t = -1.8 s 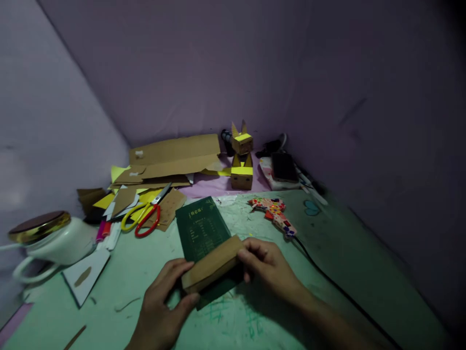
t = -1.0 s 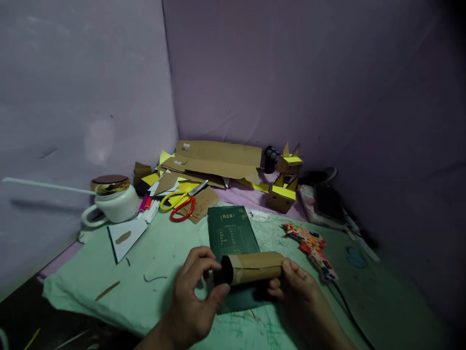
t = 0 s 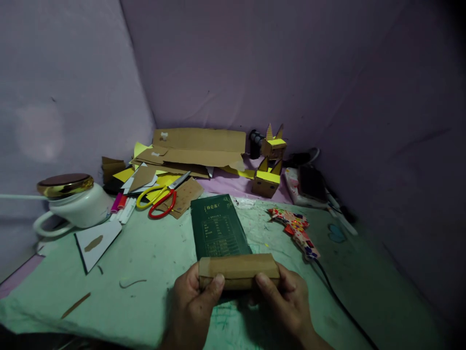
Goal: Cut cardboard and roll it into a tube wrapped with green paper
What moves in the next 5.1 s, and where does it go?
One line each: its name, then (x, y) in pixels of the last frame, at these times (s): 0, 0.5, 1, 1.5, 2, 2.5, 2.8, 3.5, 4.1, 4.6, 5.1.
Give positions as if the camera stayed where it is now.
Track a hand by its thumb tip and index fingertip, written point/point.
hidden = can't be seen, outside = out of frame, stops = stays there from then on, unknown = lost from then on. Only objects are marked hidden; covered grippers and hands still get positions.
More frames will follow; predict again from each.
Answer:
brown cardboard tube: (238, 271) (230, 259) (238, 264) (240, 251) (225, 233) (228, 235) (228, 237) (239, 235) (243, 235) (242, 239) (235, 251)
left hand: (222, 273)/(222, 269) (214, 255)/(208, 275) (220, 262)/(219, 263) (215, 263)/(209, 263) (245, 251)/(236, 226) (238, 262)/(232, 240) (238, 265)/(236, 241) (249, 250)/(247, 240) (253, 242)/(249, 244) (249, 237)/(243, 249) (239, 234)/(229, 240)
right hand: (256, 270)/(253, 284) (261, 263)/(243, 265) (271, 266)/(263, 298) (271, 251)/(261, 255) (253, 258)/(240, 253) (219, 258)/(216, 211) (216, 259)/(216, 219) (237, 223)/(233, 217) (247, 207)/(237, 212) (244, 212)/(235, 215) (230, 232)/(223, 225)

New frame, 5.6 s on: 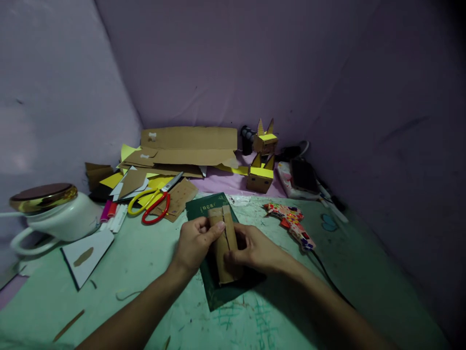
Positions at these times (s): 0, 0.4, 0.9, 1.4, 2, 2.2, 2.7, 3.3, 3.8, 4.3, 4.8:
brown cardboard tube: (225, 245) (227, 246) (226, 249) (213, 230) (215, 224) (214, 224) (216, 216) (223, 212) (218, 213) (215, 219) (222, 234)
left hand: (229, 225)/(222, 228) (228, 227)/(223, 230) (228, 227)/(215, 236) (209, 210)/(205, 216) (208, 210)/(197, 203) (209, 209)/(197, 204) (202, 208)/(192, 199) (200, 211)/(191, 198) (205, 212)/(190, 201) (211, 221)/(195, 208) (196, 210)/(192, 206)
right hand: (227, 259)/(215, 239) (234, 261)/(220, 242) (239, 267)/(216, 248) (230, 244)/(216, 219) (223, 242)/(223, 215) (226, 237)/(223, 214) (242, 220)/(237, 202) (241, 214)/(243, 199) (239, 219)/(241, 204) (232, 226)/(237, 205) (239, 234)/(236, 217)

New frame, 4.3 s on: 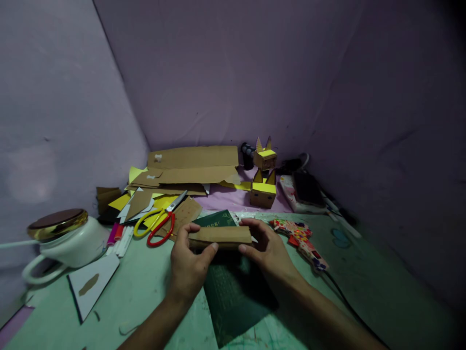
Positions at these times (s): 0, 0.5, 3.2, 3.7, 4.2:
brown cardboard tube: (221, 238) (229, 254) (380, 269) stops
green printed cardboard sheet: (230, 273) (230, 273) (224, 256) stops
left hand: (216, 242)/(199, 229) (200, 232)/(197, 226) unknown
right hand: (238, 248)/(242, 224) (245, 256)/(241, 236) (234, 306)/(230, 286) (242, 301)/(234, 305) (245, 290)/(235, 297)

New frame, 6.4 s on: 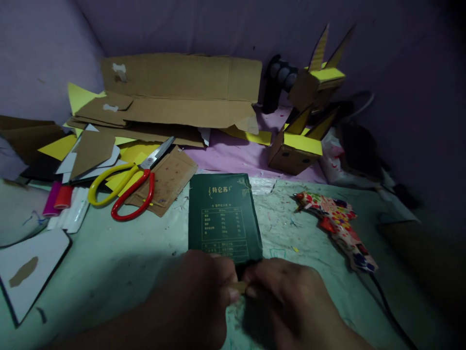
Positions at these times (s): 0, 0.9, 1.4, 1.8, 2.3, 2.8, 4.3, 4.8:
green printed cardboard sheet: (224, 229) (232, 248) (230, 246) (229, 249) (231, 250) (227, 258) (228, 270) (232, 280)
left hand: (227, 288)/(222, 303) (218, 334)/(234, 328) (223, 311)/(223, 338) unknown
right hand: (260, 291)/(248, 301) (270, 341)/(248, 330) unknown

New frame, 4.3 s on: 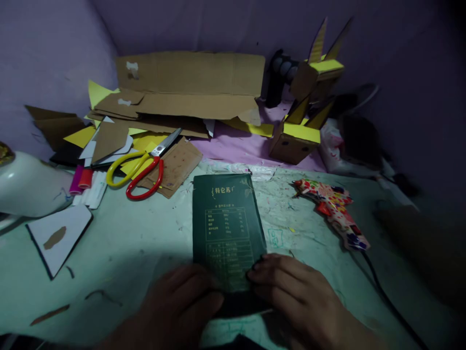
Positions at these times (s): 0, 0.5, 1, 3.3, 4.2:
green printed cardboard sheet: (228, 241) (231, 253) (229, 230) stops
left hand: (209, 301)/(224, 301) (202, 317)/(217, 301) (203, 265)/(211, 287) (224, 288)/(227, 291) (221, 273)/(214, 294)
right hand: (269, 304)/(253, 301) (253, 328)/(245, 306) unknown

